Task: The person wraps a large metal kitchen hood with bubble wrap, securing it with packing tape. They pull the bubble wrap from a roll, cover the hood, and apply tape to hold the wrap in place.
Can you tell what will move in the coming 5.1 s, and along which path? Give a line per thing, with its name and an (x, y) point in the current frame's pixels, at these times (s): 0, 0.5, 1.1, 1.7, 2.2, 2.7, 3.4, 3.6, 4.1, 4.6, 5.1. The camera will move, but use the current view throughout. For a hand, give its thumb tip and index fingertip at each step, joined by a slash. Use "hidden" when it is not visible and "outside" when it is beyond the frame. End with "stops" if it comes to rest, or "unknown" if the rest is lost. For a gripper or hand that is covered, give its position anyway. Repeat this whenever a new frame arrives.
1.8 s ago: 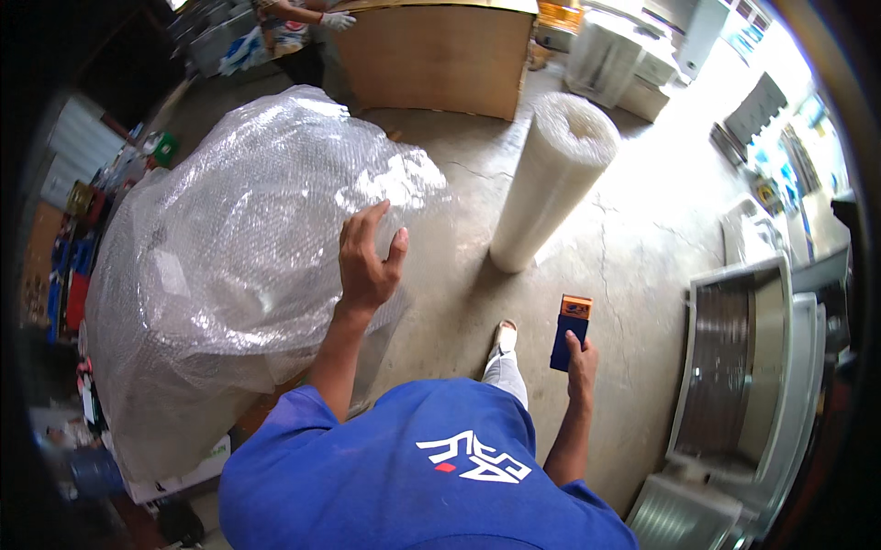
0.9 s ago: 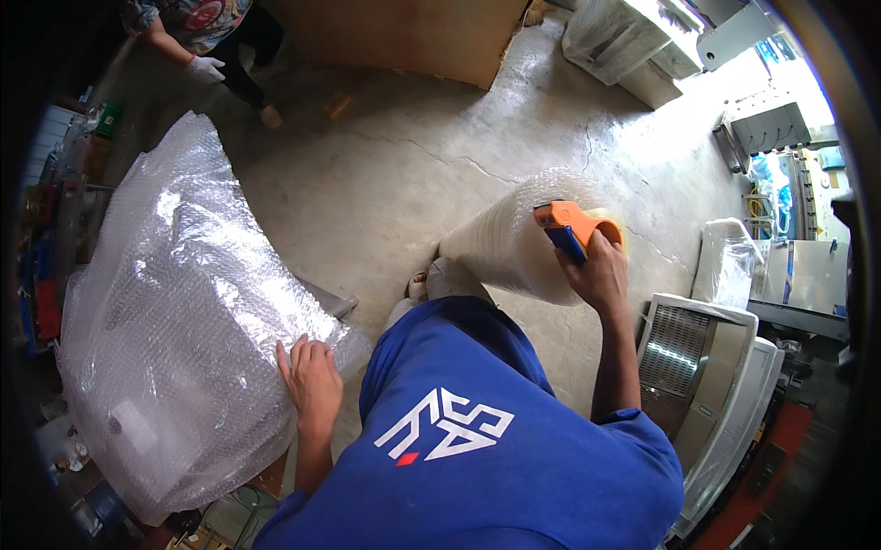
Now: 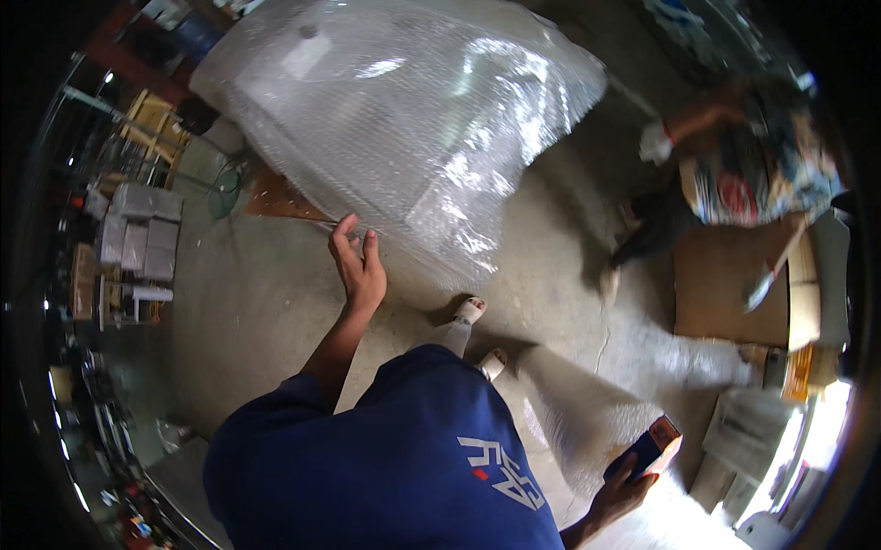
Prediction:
orange and blue tape dispenser: (650, 450) (537, 187) (255, 31) hidden hidden (242, 36) stops
bubble wrap sheet covering kitchen hood: (413, 124) (391, 99) (389, 97) (431, 128) (423, 135) (405, 104) (434, 116) (442, 113) (429, 101) (418, 102) (385, 76)
left hand: (371, 233)/(352, 217) (385, 245)/(383, 246) (426, 243)/(419, 245) (391, 247)/(407, 246) (401, 273)/(424, 271) (449, 235)/(482, 242) (441, 242)/(473, 224) (474, 226)/(489, 235) (463, 185)/(468, 166) (473, 177)/(470, 172) (503, 162)/(506, 160)
right hand: (636, 455)/(649, 462) (517, 212)/(545, 191) (261, 37)/(276, 15) (565, 110)/(565, 108) (524, 189)/(518, 183) (609, 113)/(600, 99) (508, 204)/(502, 185) (534, 172)/(521, 158) (472, 174)/(474, 169) (441, 203)/(471, 180) (501, 170)/(487, 143)

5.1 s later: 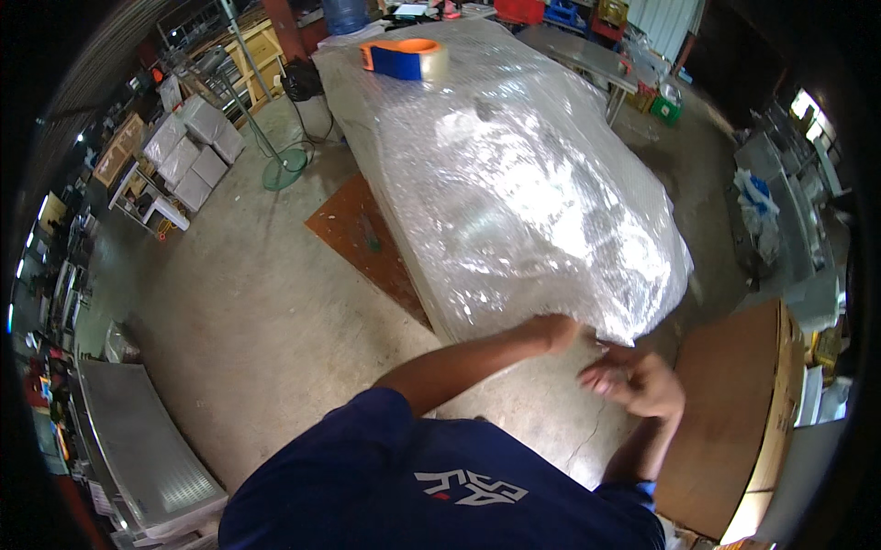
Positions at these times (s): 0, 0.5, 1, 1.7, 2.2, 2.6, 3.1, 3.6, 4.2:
orange and blue tape dispenser: (403, 59) (388, 57) (669, 290) (523, 353) (535, 351) (555, 336) (568, 328) (587, 331) (551, 369)
bubble wrap sheet covering kitchen hood: (509, 186) (472, 179) (481, 224) (512, 254) (512, 251) (517, 244) (519, 226) (526, 220) (517, 229)
left hand: (572, 331)/(573, 326) (602, 334)/(604, 330) (563, 320)/(575, 302) (566, 310)/(561, 288) (567, 312)/(553, 295) (568, 312)/(553, 294) (573, 314)/(560, 296) (572, 313)/(559, 297) (573, 309)/(560, 283)
right hand: (588, 384)/(585, 343) (391, 73)/(412, 59) (697, 285)/(685, 247) (520, 382)/(530, 362) (525, 373)/(545, 352) (553, 352)/(571, 337) (570, 341)/(582, 332) (584, 333)/(599, 332) (543, 390)/(563, 370)

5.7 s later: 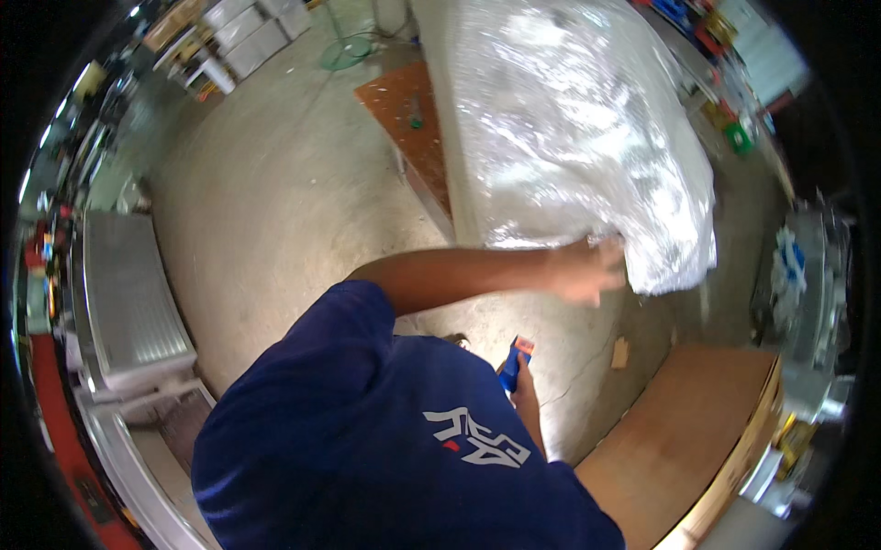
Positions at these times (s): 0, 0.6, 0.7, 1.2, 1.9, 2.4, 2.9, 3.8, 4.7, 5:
orange and blue tape dispenser: (515, 363) (512, 387) (490, 364) (384, 191) (394, 146) (426, 132) (425, 135) (430, 189) (291, 266) (284, 254)
bubble wrap sheet covering kitchen hood: (571, 137) (544, 102) stops
left hand: (593, 292)/(614, 275) (472, 167)/(469, 173) (457, 165)/(461, 172) (398, 164)/(406, 176) (417, 116)/(418, 115) (451, 105)/(450, 106) (435, 106)/(444, 126) (435, 112)/(443, 134) (440, 121)/(451, 140) (439, 120)/(451, 136)
right hand: (521, 350)/(507, 357) (513, 385)/(500, 396) (490, 359)/(481, 371) (374, 186)/(391, 193) (389, 140)/(393, 153) (423, 127)/(418, 140) (425, 128)/(420, 142) (432, 149)/(437, 164) (309, 269)/(306, 269) (298, 257)/(293, 254)

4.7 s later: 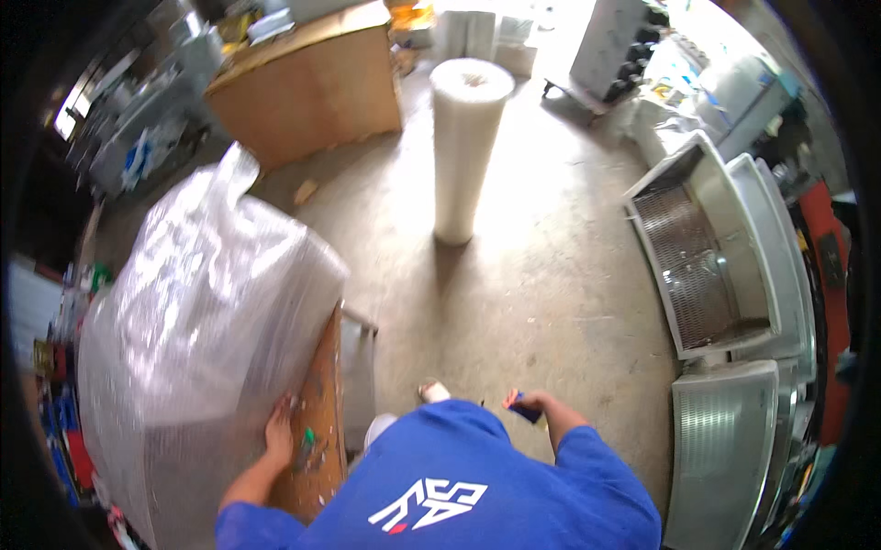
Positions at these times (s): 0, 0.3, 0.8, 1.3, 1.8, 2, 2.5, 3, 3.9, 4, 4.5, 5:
orange and blue tape dispenser: (523, 406) (523, 422) (527, 151) (502, 82) (535, 87) (534, 74) (467, 133) (487, 136) (527, 169) (535, 187) (567, 316) (594, 347)
roll of bubble wrap: (465, 148) (465, 148) (465, 148) (480, 138) (506, 152) (501, 158) (473, 215) (491, 225) (498, 234) (501, 242) (522, 314) (516, 361)
bubble wrap sheet covering kitchen hood: (200, 351) (200, 351) (200, 351) (200, 351) (200, 351) (200, 351) (200, 351) (234, 365) (235, 374) stops
wooden-topped metal table: (319, 419) (319, 419) (319, 419) (319, 419) (319, 419) (319, 419) (319, 419) (337, 427) (337, 491) stops
left hand: (290, 406)/(294, 381) (295, 419)/(296, 396) (375, 347)/(371, 351) (456, 124)/(454, 148) (499, 144)/(495, 163) (503, 150)/(510, 176) (381, 377)/(382, 352) (361, 375)/(352, 352) (391, 431)/(408, 417) (419, 400)/(440, 391) (524, 359)/(513, 373) (524, 405)/(525, 430)
right hand: (506, 391)/(511, 395) (510, 409)/(515, 418) (521, 157)/(535, 148) (495, 99)/(510, 85) (530, 100)/(544, 85) (528, 95)/(543, 75) (469, 152)/(479, 124) (492, 154)/(509, 131) (520, 204)/(537, 170) (528, 223)/(545, 191) (553, 335)/(572, 315) (575, 367)/(605, 353)

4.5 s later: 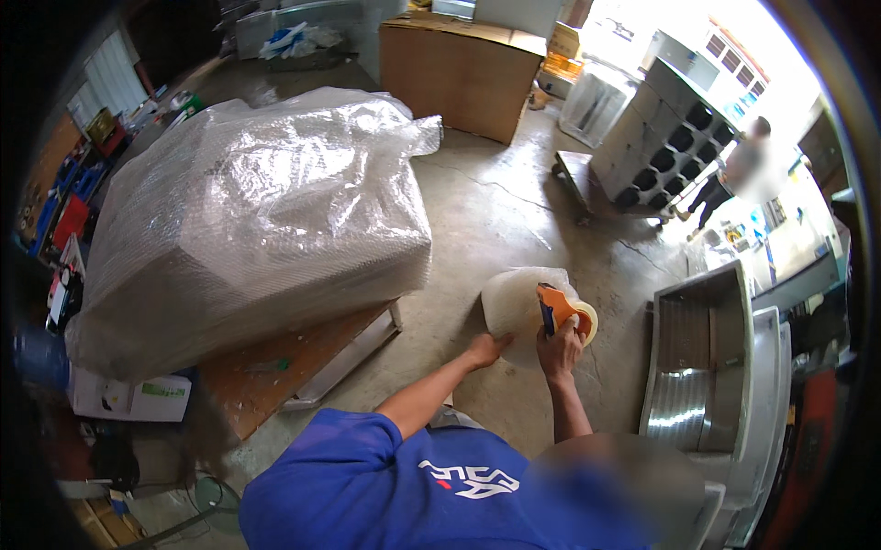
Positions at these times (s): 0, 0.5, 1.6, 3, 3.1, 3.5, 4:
orange and blue tape dispenser: (563, 313) (577, 335) (578, 340) (158, 438) (152, 432) (149, 429) (140, 415)
roll of bubble wrap: (523, 311) (505, 339) (483, 340) stops
left hand: (515, 335)/(496, 349) (502, 363)/(490, 390) (351, 457)/(360, 465) (145, 429)/(148, 424) (141, 419)/(144, 415) (120, 378)/(123, 376) (134, 336)/(136, 332)
right hand: (547, 324)/(568, 314) (557, 345)/(584, 345) (556, 355)/(576, 344) (158, 454)/(164, 427) (151, 446)/(158, 421) (146, 440)/(155, 436) (138, 421)/(144, 423)

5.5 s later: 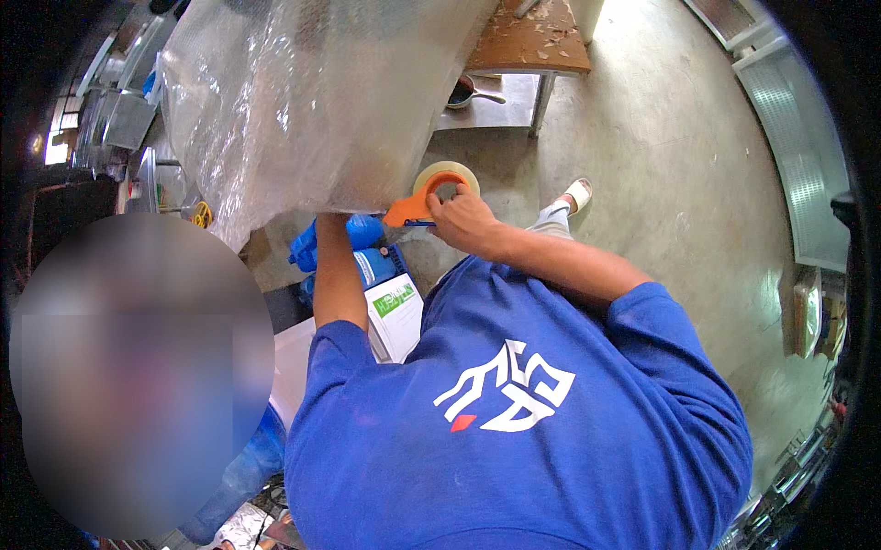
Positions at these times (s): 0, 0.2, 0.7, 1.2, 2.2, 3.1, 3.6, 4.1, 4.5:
orange and blue tape dispenser: (431, 198) (431, 190) (423, 183) (441, 136) (474, 47) outside outside outside outside
bubble wrap sheet covering kitchen hood: (310, 110) (305, 107) (302, 95) (298, 115) (317, 50) (330, 63) stops
left hand: (313, 172)/(333, 155) (317, 188)/(335, 169) (332, 206)/(343, 183) (332, 208)/(345, 188) (329, 269)/(346, 259) (465, 218)/(483, 222) (543, 125)/(554, 145) outside outside
right hand: (432, 230)/(441, 203) (438, 216)/(440, 195) (435, 208)/(437, 183) (440, 167)/(455, 136) (484, 58)/(483, 47) outside outside outside outside

